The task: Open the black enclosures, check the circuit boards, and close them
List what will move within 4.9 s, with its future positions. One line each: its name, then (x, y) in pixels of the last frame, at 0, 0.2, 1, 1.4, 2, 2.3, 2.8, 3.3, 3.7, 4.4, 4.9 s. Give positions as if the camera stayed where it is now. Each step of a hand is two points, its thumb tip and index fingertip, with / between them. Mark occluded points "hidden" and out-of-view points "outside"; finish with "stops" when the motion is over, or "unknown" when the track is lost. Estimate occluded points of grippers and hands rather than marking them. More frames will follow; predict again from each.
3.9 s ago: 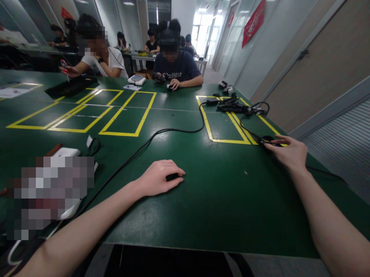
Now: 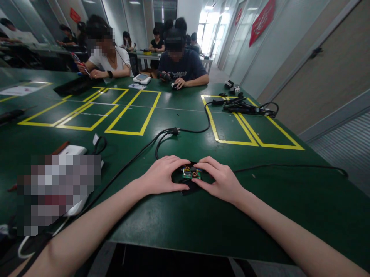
green circuit board with black power cord: (191, 173) (190, 174) (188, 177) (188, 173) (188, 175) (188, 171) (188, 171) (188, 170) (188, 168) (188, 165) (187, 164)
black enclosure lid: (189, 165) (189, 165) (186, 163) (186, 163) (186, 163) (186, 163) (185, 158) (186, 157) stops
left hand: (189, 189)/(191, 165) (187, 193)/(190, 165) (181, 174)/(178, 177) (181, 172)/(179, 174) (180, 172)/(174, 177) (179, 169)/(176, 173) (180, 168)/(175, 166) (180, 168)/(177, 165) (179, 167)/(174, 169) (183, 174)/(181, 158) (174, 164)/(175, 163)
right hand: (195, 178)/(192, 169) (195, 178)/(192, 174) (195, 179)/(193, 179) (194, 174)/(191, 175) (199, 177)/(191, 175) (193, 199)/(192, 186) (197, 180)/(192, 173) (199, 171)/(194, 164) (201, 169)/(202, 170) (200, 164)/(201, 167) (200, 165)/(200, 166)

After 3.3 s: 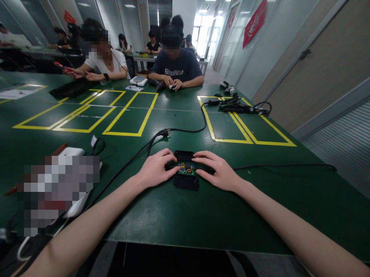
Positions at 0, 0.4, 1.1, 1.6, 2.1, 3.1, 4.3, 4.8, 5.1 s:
green circuit board with black power cord: (186, 168) (186, 167) (186, 164) (185, 164) (185, 171) (186, 175) stops
left hand: (178, 167)/(176, 164) (177, 167)/(172, 168) (181, 173)/(179, 158) (172, 163)/(174, 163) (170, 171)/(169, 173) (171, 175)/(173, 177) (171, 177)/(171, 179) (172, 175)/(172, 177) (173, 175)/(172, 177)
right hand: (197, 170)/(191, 163) (199, 168)/(200, 169) (198, 163)/(199, 165) (197, 163)/(197, 164) (197, 171)/(198, 172) (199, 174)/(199, 175) (198, 176)/(200, 178) stops

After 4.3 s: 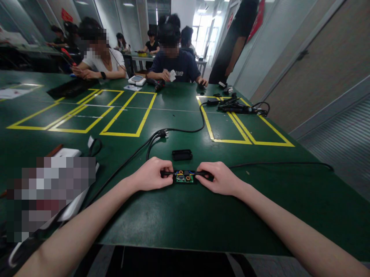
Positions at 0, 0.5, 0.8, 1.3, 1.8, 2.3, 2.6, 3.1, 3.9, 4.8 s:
black enclosure lid: (182, 155) (182, 155) (182, 155) (182, 155) (182, 155) (182, 155) (182, 155) (186, 162) (186, 163) (186, 171)
left hand: (169, 178)/(169, 180) (170, 176)/(170, 178) (172, 176)/(171, 178) (173, 176)/(174, 175) (174, 175)/(174, 180) (175, 170)/(176, 173) (180, 174)/(179, 158) (178, 182)/(182, 167) (178, 181)/(186, 151) (179, 179)/(185, 169)
right hand: (197, 177)/(199, 179) (196, 173)/(201, 180) (197, 173)/(201, 180) (196, 175)/(202, 180) (197, 179)/(201, 183) (196, 172)/(199, 177) (198, 174)/(197, 179) (197, 164)/(191, 158) (197, 164)/(195, 161) (196, 172)/(193, 171)

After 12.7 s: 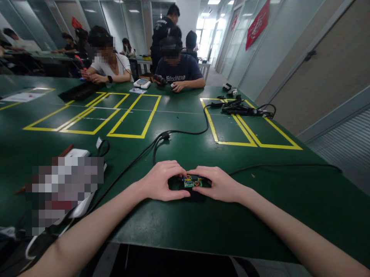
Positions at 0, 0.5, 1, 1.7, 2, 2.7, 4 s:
green circuit board with black power cord: (193, 182) (196, 177) (193, 178) (192, 173) (191, 174) (191, 170) (192, 169)
black enclosure base: (194, 195) (194, 191) (194, 191) (188, 187) (191, 189) (191, 180) (191, 180)
black enclosure lid: (190, 175) (188, 166) (190, 163) (190, 163) (190, 163) (189, 160) (189, 158)
left hand: (190, 193)/(185, 181) (186, 186)/(191, 169) (185, 184)/(185, 172) (182, 173)/(183, 173) (180, 184)/(187, 171) (181, 170)/(182, 168) (176, 168)/(178, 170)
right hand: (193, 191)/(185, 180) (196, 181)/(192, 173) (193, 184)/(188, 174) (194, 182)/(188, 166) (195, 181)/(188, 166) (196, 175)/(189, 164) (207, 162)/(216, 173)

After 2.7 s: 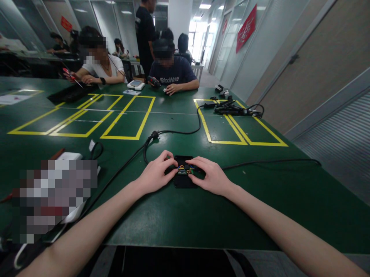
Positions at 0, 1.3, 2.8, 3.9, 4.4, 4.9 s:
left hand: (176, 170)/(177, 169) (171, 169)/(173, 171) (170, 173)/(171, 174) (171, 173)/(170, 177) (173, 172)/(172, 175) (175, 172)/(175, 173)
right hand: (191, 174)/(184, 164) (201, 161)/(210, 172) (198, 166)/(199, 171) (198, 171)/(199, 175) (199, 171)/(200, 177) (194, 168)/(194, 169)

